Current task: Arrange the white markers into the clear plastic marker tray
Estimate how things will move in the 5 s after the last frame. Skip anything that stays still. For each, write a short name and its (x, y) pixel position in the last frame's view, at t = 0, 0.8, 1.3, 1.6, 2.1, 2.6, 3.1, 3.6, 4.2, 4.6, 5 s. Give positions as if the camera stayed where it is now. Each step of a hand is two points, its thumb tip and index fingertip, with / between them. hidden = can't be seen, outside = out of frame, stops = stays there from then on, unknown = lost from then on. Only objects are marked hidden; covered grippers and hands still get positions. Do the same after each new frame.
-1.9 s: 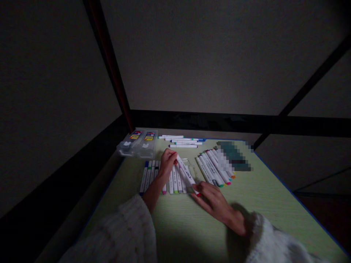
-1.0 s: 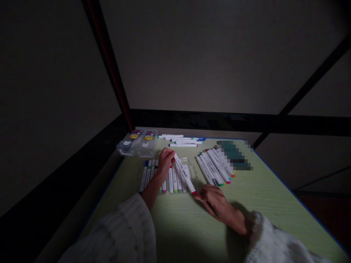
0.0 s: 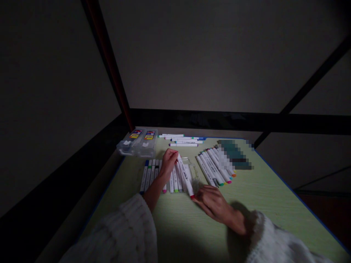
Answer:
left hand: (178, 154)/(177, 154) (185, 161)/(183, 153) (186, 163)/(184, 153) (187, 163)/(186, 154) (188, 173)/(185, 161) (188, 174)/(184, 159) (188, 174)/(184, 157) stops
right hand: (196, 199)/(197, 205) (193, 198)/(192, 197) (190, 197)/(188, 195) (191, 197)/(189, 195) (191, 196)/(188, 190) (190, 196)/(185, 189) (189, 196)/(184, 187) stops

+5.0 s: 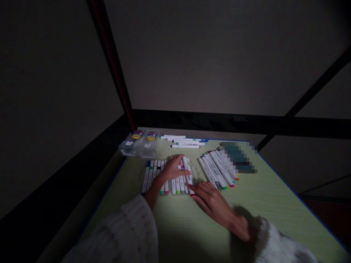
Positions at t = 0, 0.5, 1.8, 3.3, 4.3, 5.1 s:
white marker with red caps: (189, 176) (188, 176) (189, 177) (190, 175) (207, 167) (210, 164)
left hand: (190, 174)/(185, 156) (190, 174)/(185, 157) (191, 175)/(185, 158) (189, 166)/(187, 160) stops
right hand: (193, 197)/(186, 187) (193, 197)/(186, 187) (192, 198)/(185, 186) (193, 196)/(186, 187) (203, 183)/(200, 177) (210, 181)/(209, 180)

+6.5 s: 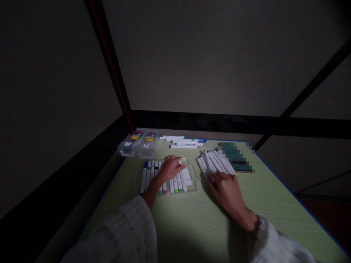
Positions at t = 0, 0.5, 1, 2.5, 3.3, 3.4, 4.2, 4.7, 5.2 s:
white marker with purple caps: (184, 147) (184, 147) (184, 147) (184, 147) (185, 150) (185, 150) (185, 155) stops
left hand: (185, 166)/(183, 161) (180, 164)/(182, 159) (179, 160)/(181, 160) (182, 155)/(179, 146) (182, 155)/(179, 147) (182, 155)/(179, 147) (183, 155)/(178, 152) stops
right hand: (210, 178)/(210, 180) (207, 181)/(205, 182) (206, 183)/(204, 184) (204, 186)/(201, 185) (203, 187)/(201, 187) stops

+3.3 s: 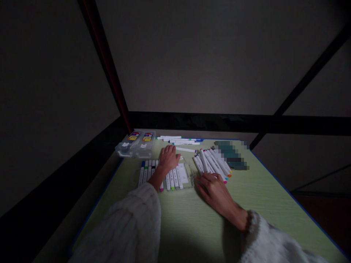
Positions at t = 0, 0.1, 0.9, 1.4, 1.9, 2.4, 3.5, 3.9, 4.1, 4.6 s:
white marker with purple caps: (182, 149) (182, 149) (182, 155) (182, 155) (183, 156) (182, 155) (185, 158) (190, 163) (193, 168) (198, 175)
left hand: (179, 154)/(176, 147) (179, 154)/(176, 147) (180, 154)/(175, 152) (180, 155)/(174, 153) (180, 154)/(174, 153) (181, 155)/(175, 153) (174, 155)/(172, 162) (178, 159)/(175, 166) (181, 162)/(178, 168) (184, 166)/(181, 172)
right hand: (199, 185)/(197, 185) (199, 185)/(196, 185) (199, 185)/(196, 185) (198, 185)/(195, 185) (198, 185)/(196, 186) (198, 186)/(195, 186) (198, 185)/(195, 186) (202, 180)/(204, 164) (202, 180)/(203, 165) (206, 180)/(204, 176)

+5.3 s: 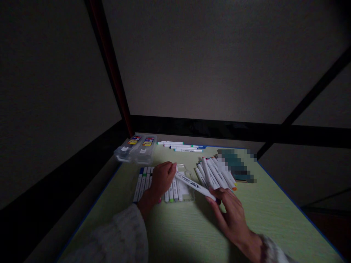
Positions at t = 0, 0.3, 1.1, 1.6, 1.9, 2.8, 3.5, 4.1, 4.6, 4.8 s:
white marker with purple caps: (197, 187) (192, 188) (185, 187) (185, 186) (184, 185) (182, 190) stops
clear plastic marker tray: (163, 183) (163, 183) (163, 183) (163, 183) (163, 183) (161, 189) (161, 192) stops
left hand: (174, 164)/(171, 176) (176, 162)/(174, 164) (177, 162)/(174, 165) (184, 174)/(182, 160) (182, 173)/(179, 160) (178, 172)/(178, 168) (177, 172)/(181, 167) stops
right hand: (210, 199)/(207, 196) (203, 202)/(201, 200) (192, 219)/(185, 206) (190, 216)/(182, 199) (189, 211)/(180, 197) (185, 215)/(178, 203) stops

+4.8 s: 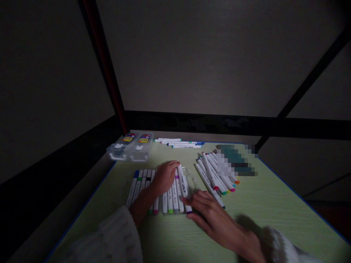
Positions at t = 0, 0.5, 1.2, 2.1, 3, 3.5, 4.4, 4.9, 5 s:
white marker with purple caps: (184, 188) (183, 188) (182, 187) (180, 187) (181, 184) (181, 185) (200, 173) (198, 173) (194, 176)
right hand: (188, 217)/(179, 202) (187, 216)/(180, 203) (188, 214)/(177, 200) (186, 214)/(175, 201) (187, 212)/(176, 198) (185, 216)/(176, 200) (198, 192)/(194, 184) (206, 188)/(202, 188) (205, 188)/(200, 186)

